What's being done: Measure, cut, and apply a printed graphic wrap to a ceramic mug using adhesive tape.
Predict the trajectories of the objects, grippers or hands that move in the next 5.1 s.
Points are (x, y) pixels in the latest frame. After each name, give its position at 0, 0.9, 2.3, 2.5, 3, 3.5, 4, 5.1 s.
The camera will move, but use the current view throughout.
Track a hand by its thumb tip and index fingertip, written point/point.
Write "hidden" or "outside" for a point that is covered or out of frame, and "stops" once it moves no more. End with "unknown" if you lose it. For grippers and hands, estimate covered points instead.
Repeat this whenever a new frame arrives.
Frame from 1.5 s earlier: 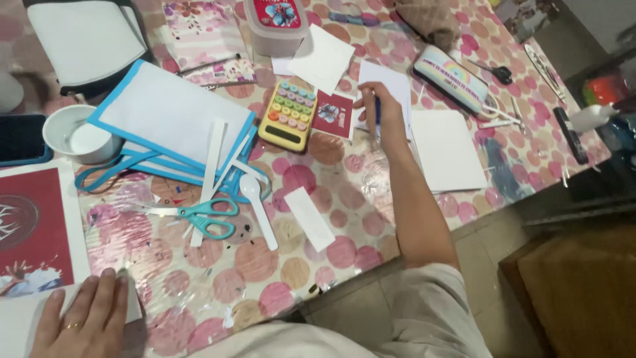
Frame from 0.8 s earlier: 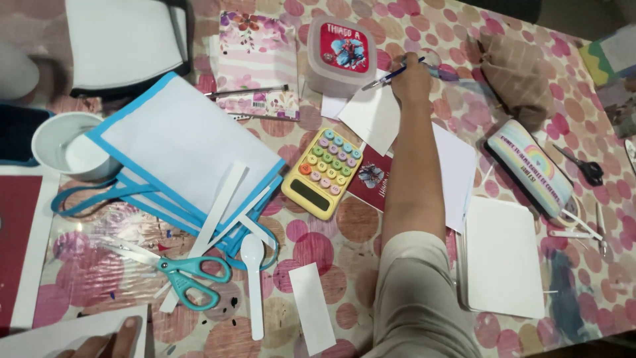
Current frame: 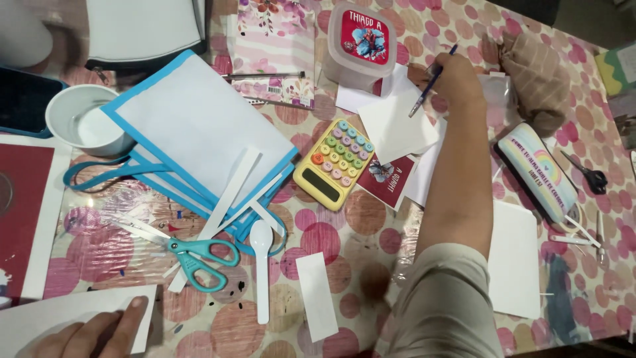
blue pencil: (432, 81) hidden (220, 314) (208, 333) outside outside (152, 302) (195, 331)
translucent blue ruler: (487, 87) outside outside outside outside hidden outside outside
red Spider-Man printed wrap with white back: (65, 318) (89, 285) (56, 320) (56, 321) (59, 316) (55, 333) (44, 332) (58, 322)
left hand: (133, 347)/(135, 299) (151, 321)/(163, 301) outside/(135, 329) outside/(134, 329) outside/(142, 318) outside/(95, 355) outside/(98, 350) outside/(134, 329)
right hand: (444, 76)/(435, 74) outside (203, 285)/(209, 265) (187, 303)/(196, 280) outside outside (118, 289)/(135, 265) (179, 292)/(190, 262)

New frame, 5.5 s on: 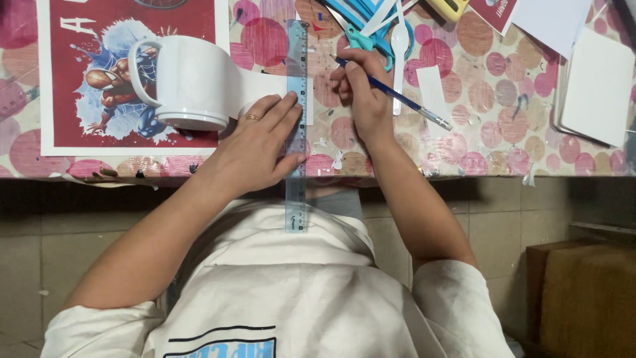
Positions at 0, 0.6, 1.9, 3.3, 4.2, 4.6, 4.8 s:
blue pencil: (392, 92) (387, 92) (365, 93) (487, 64) (510, 119) stops
translucent blue ruler: (296, 127) (295, 123) (294, 122) (297, 128) (322, 126) stops
white mug: (191, 83) (191, 83) (191, 83) (191, 83) (129, 49) (146, 104) (149, 102)
red Spider-Man printed wrap with white back: (246, 91) (246, 90) (245, 90) (228, 85) (235, 99) (206, 97) (211, 97)
left hand: (303, 156)/(299, 107) (301, 157)/(297, 107) (301, 159)/(298, 108) (274, 139)/(291, 103) (250, 119)/(248, 47) (191, 78)/(184, 40) (209, 84)/(202, 55)
right hand: (351, 66)/(338, 56) (341, 69)/(331, 72) (321, 79)/(318, 81) (450, 105)/(467, 123) (364, 160)/(363, 145) (376, 69)/(379, 64) (369, 66)/(382, 69)

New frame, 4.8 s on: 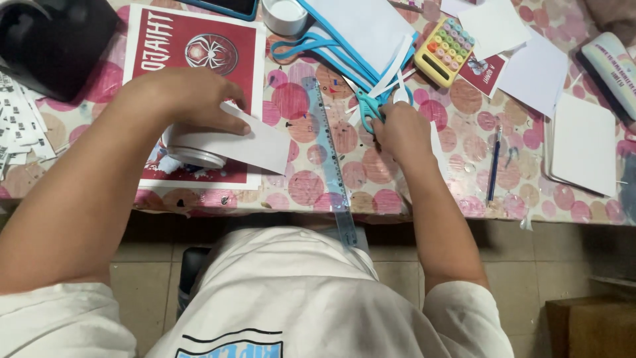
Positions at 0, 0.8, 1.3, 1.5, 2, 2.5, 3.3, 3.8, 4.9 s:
teal-handled scissors: (366, 103) (364, 204) (363, 211) stops
white mug: (197, 144) (258, 189) (260, 199) (259, 201) (257, 209) (257, 209) (257, 209) (257, 210) (263, 216)
red Spider-Man printed wrap with white back: (243, 141) (289, 157) (294, 167) (293, 172) (294, 182) (295, 183) (295, 183) (295, 183) (300, 195)
left hand: (244, 132)/(240, 109) (264, 140)/(265, 137) (268, 150)/(270, 149) (267, 156)/(269, 156) (272, 161)/(273, 162) (272, 163)/(275, 165) (271, 163)/(274, 165) (271, 163)/(274, 165) (278, 174)/(283, 174)
right hand: (373, 119)/(385, 122) (371, 237)/(352, 229) (364, 243)/(351, 236) (359, 246)/(351, 239) (356, 249)/(348, 243) (356, 251)/(348, 243) (350, 248)/(348, 246) (345, 244)/(347, 245) (345, 238)/(347, 243)

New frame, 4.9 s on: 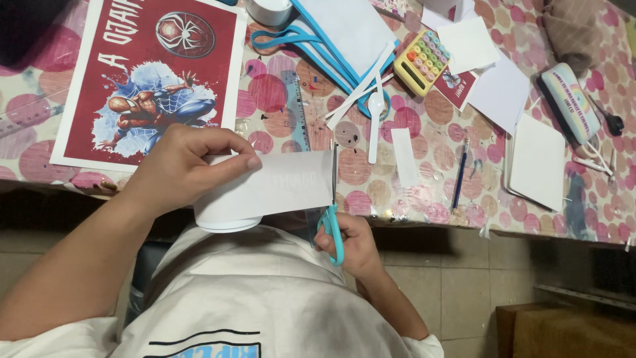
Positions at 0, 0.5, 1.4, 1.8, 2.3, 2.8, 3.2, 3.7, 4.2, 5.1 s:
teal-handled scissors: (332, 209) (333, 205) (404, 164) stops
white mug: (228, 204) (231, 202) (300, 166) (302, 158) (307, 169) (307, 172) (307, 181) (310, 175) (268, 227) (252, 194)
red Spider-Man printed wrap with white back: (270, 185) (273, 183) (307, 139) (299, 159) (304, 177) (307, 156) (312, 167) (316, 162) (289, 222) (299, 199)
left hand: (248, 161)/(253, 162) (250, 159)/(255, 159) (272, 152)/(260, 125) (288, 175)/(283, 142) (299, 206)/(307, 192) (297, 197)/(307, 190) (288, 207)/(292, 205) (291, 193)/(297, 187) (266, 207)/(274, 201) (262, 175)/(276, 166)
right hand: (314, 234)/(316, 240) (314, 230)/(319, 236) (318, 203)/(318, 141) (301, 198)/(332, 139) (321, 201)/(340, 135) (312, 204)/(344, 153) (299, 212)/(349, 184) (303, 208)/(353, 173) (376, 223)/(336, 140) (301, 190)/(299, 185)

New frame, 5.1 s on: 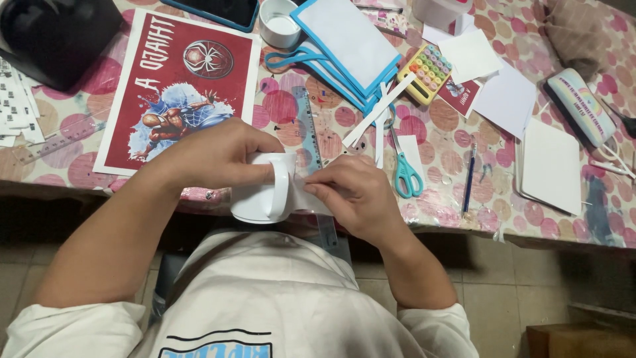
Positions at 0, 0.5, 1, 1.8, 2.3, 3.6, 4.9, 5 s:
teal-handled scissors: (401, 161) (401, 161) (401, 161) (401, 161) (401, 161) (401, 161) (367, 193) (359, 192)
white mug: (264, 187) (259, 153) (269, 105) (234, 97) stops
red Spider-Man printed wrap with white back: (308, 194) (338, 195) (339, 177) (356, 163) (343, 164) (277, 127) (266, 140) (268, 142)
left hand: (274, 173)/(287, 166) (259, 149)/(265, 142) (268, 130)/(272, 127) (276, 155)/(283, 149) (318, 240)/(331, 209) (303, 142)/(285, 173) (310, 128)/(291, 185) (311, 135)/(295, 186)
right hand: (309, 185)/(307, 180) (342, 178)/(342, 173) (359, 172)/(363, 159) (382, 177)/(383, 176) (378, 164)/(385, 171) (457, 195)/(465, 191) (357, 230)/(353, 213) (347, 228)/(342, 214)

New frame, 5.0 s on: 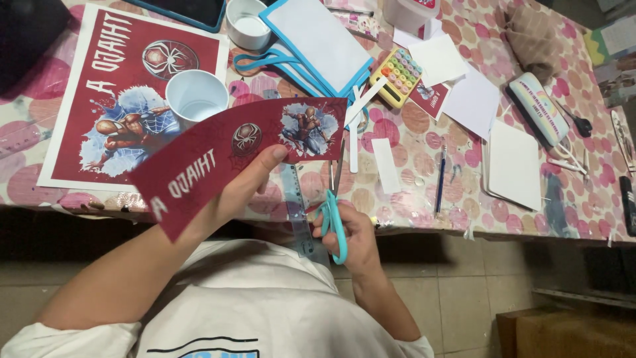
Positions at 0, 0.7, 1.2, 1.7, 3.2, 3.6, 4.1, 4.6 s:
teal-handled scissors: (332, 201) (335, 197) (335, 193) (338, 192) (344, 187) (399, 155) (402, 163) (402, 163)
red Spider-Man printed wrap with white back: (237, 149) (239, 161) (237, 160) (243, 165) (249, 161) (248, 157) (324, 208) (389, 186)
left hand: (282, 142)/(267, 194) (293, 169)/(266, 210) (292, 165)/(268, 210) (300, 162)/(274, 219) (295, 160)/(271, 213) (295, 157)/(269, 211) (313, 240)/(325, 240) (210, 141)/(197, 143)
right hand: (322, 234)/(318, 219) (323, 224)/(317, 220) (315, 220)/(316, 219) (316, 218)/(317, 219) (324, 207)/(325, 212) (394, 178)/(402, 179) (372, 247)/(360, 221) (402, 183)/(417, 176)

